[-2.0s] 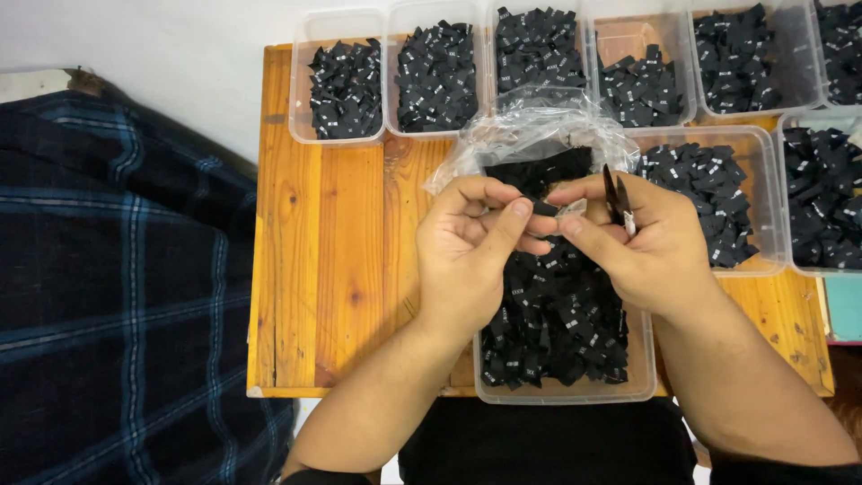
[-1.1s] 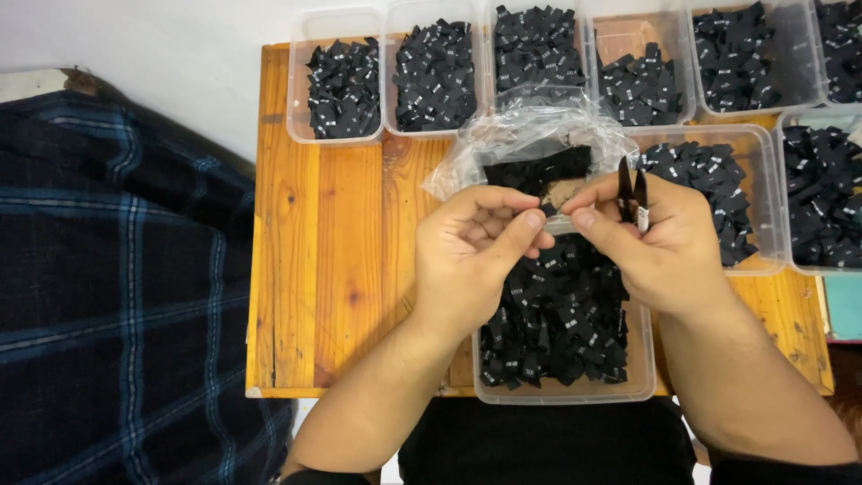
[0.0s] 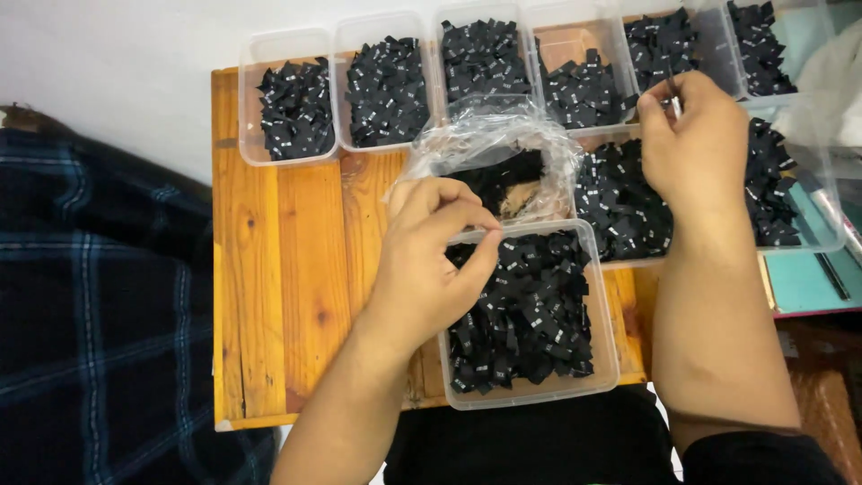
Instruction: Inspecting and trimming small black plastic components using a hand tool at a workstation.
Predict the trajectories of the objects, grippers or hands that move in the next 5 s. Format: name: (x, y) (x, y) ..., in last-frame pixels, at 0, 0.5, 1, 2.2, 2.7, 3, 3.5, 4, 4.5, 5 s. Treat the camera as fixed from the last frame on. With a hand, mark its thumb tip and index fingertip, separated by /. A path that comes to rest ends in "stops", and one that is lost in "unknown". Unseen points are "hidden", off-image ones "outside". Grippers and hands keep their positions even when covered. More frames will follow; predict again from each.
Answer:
black thread snips: (675, 98) (683, 106) (592, 180) (570, 240) (575, 237) (618, 187) (618, 182) (615, 184) (616, 189) (577, 204)
clear plastic tub of black labels: (525, 314) (525, 314) (525, 314) (525, 314) (525, 314) (525, 314) (528, 330) (533, 348) (528, 336) (528, 336)
small black label: hidden hidden hidden (510, 244) (518, 263) (554, 193) (556, 186) (556, 186) (567, 183) (552, 203)
left hand: (497, 230)/(496, 233) (502, 258)/(501, 258) (496, 266)/(518, 254) (504, 251)/(499, 241) (504, 267)/(512, 236) (480, 232)/(489, 218) (480, 251)/(500, 250) (509, 284)/(498, 248) (478, 250)/(488, 247) (501, 200)/(514, 215)
right hand: (650, 98)/(649, 108) (664, 99)/(655, 90) (561, 173)/(546, 162) (523, 275)/(521, 257) (530, 265)/(535, 265) (561, 203)/(565, 200) (564, 193)/(568, 189) (569, 192)/(571, 188) (578, 188)/(586, 182) (570, 216)/(568, 200)

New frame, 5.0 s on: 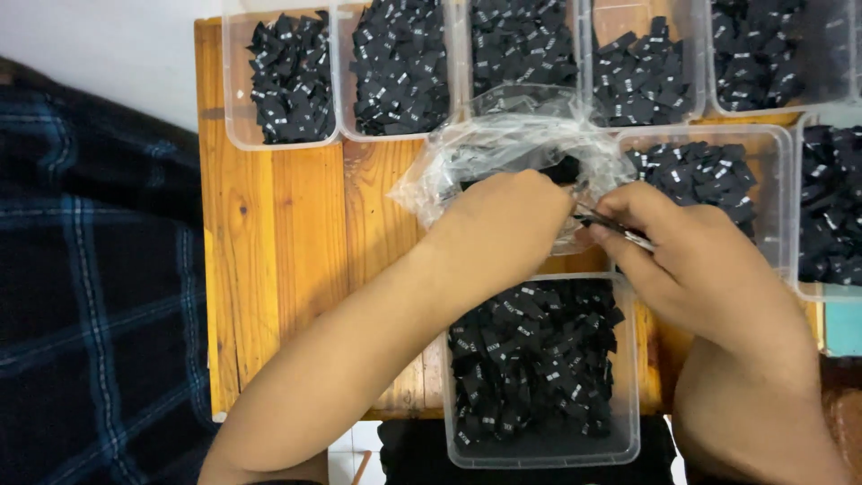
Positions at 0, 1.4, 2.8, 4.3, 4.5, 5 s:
black thread snips: (617, 228) (677, 219) (621, 219) (625, 214) stops
small black label: (586, 222) (619, 192) (554, 205) (553, 219) (563, 229) (567, 222)
small black label: hidden hidden (537, 210) (540, 226) (555, 234) (537, 207)
left hand: (526, 214)/(539, 231) (551, 208)/(538, 226) (525, 213)/(543, 213) (534, 234)/(557, 205) (554, 237)/(563, 232) (530, 217)/(535, 205)
right hand: (606, 242)/(606, 221) (634, 209)/(638, 211) (568, 219)/(568, 212) (577, 224)/(586, 228) stops

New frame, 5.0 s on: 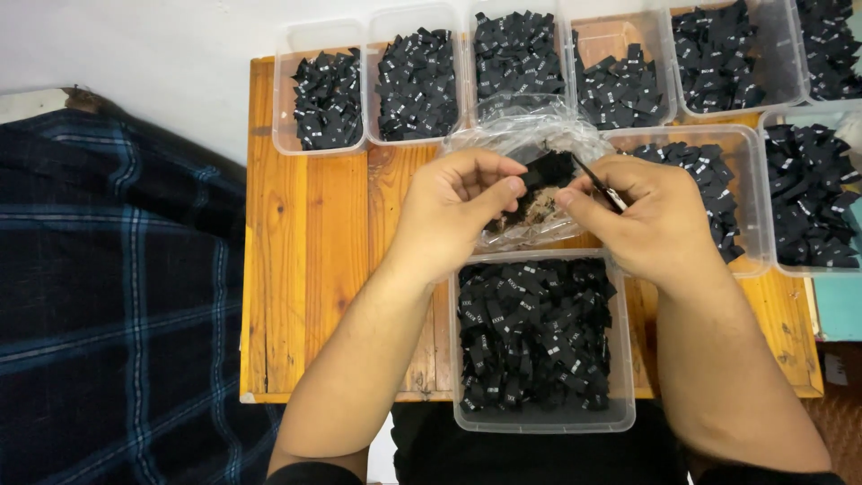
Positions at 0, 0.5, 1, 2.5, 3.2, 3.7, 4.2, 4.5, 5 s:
black thread snips: (603, 187) (597, 220) (605, 210) (572, 234) (630, 187) (611, 177) (614, 175) (631, 164) (617, 174)
clear plastic tub of black labels: (540, 339) (540, 339) (540, 339) (544, 325) stops
small black label: (525, 178) (517, 169) (519, 171) (512, 164) (531, 184) (547, 186) (548, 186) (553, 178) (549, 188)
left hand: (520, 186)/(524, 176) (513, 176)/(514, 167) (518, 180)/(519, 168) (505, 172)/(508, 164) (523, 191)/(528, 184) (539, 200)/(542, 184) (543, 202)/(543, 207) (529, 183)/(509, 217) (542, 205)/(540, 193)
right hand: (561, 193)/(572, 202) (559, 227)/(546, 216) (555, 220)/(559, 201) (560, 241)/(569, 235) (575, 193)/(576, 186) (564, 184)/(565, 190) (567, 180)/(570, 187) (581, 168)/(586, 180) (569, 182)/(572, 188)

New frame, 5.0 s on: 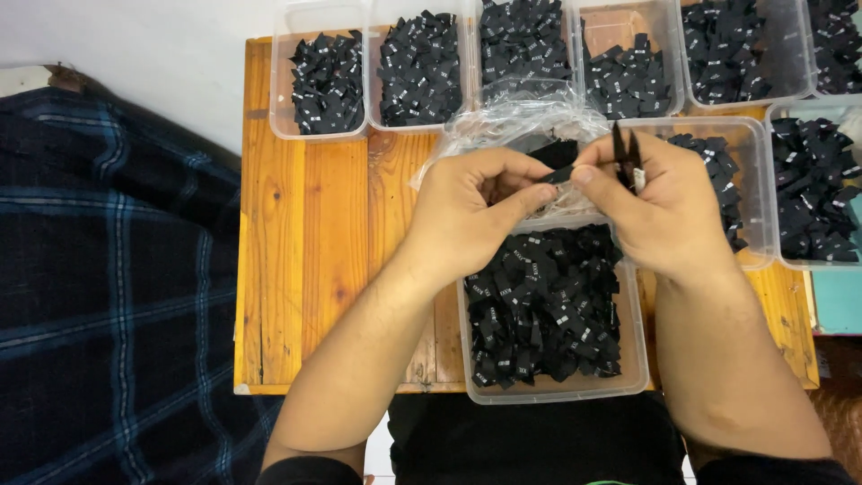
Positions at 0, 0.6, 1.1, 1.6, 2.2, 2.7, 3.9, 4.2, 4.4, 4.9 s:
black thread snips: (628, 162) (620, 168) (587, 167) (571, 182) (565, 185) stops
small black label: (559, 175) (559, 177) (537, 162) (537, 160) (535, 165) (538, 167) (542, 174) (541, 171) (543, 171) (548, 176)
left hand: (553, 192)/(551, 180) (552, 185)/(552, 178) (534, 172)/(537, 163) (533, 172)/(538, 164) (528, 176)/(537, 178) (532, 179)/(539, 177) (533, 183)/(541, 169) (537, 186)/(540, 174) (537, 189)/(540, 174) (542, 191)/(543, 178)
right hand: (579, 169)/(582, 175) (569, 178)/(570, 181) (597, 179)/(573, 158) (578, 197)/(575, 177) (570, 202)/(572, 179) (568, 201)/(570, 179) (575, 200)/(570, 185) stops

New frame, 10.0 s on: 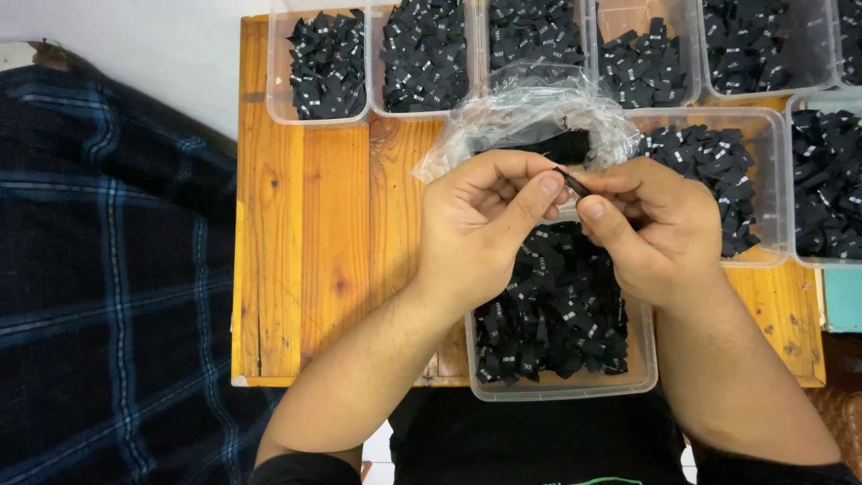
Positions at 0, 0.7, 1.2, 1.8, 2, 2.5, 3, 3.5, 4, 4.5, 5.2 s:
black thread snips: (575, 186) (576, 186) (579, 188) (580, 190) (580, 190) (581, 190) (585, 194) (585, 194) (586, 195) (583, 195) (599, 174)
small black label: (559, 170) (559, 169) (563, 173) (564, 175) (563, 175) (564, 176) (571, 179) (571, 181) (571, 182) (569, 182) (565, 176)
left hand: (551, 183)/(556, 176) (552, 181)/(557, 175) (557, 188)/(557, 179) (558, 190)/(560, 183) (561, 189)/(559, 185) (558, 191)/(561, 184) (564, 192)/(567, 187) (564, 197)/(566, 189) (565, 197)/(569, 191) (565, 196)/(567, 194) (556, 184)/(560, 173)
right hand: (588, 204)/(584, 188) (587, 204)/(581, 187) (586, 204)/(584, 185) (587, 206)/(586, 182) (588, 206)/(588, 185) (586, 208)/(586, 183) (589, 210)/(589, 185) (586, 210)/(589, 184) (585, 212)/(588, 185) (582, 211)/(584, 183) (606, 189)/(604, 176)

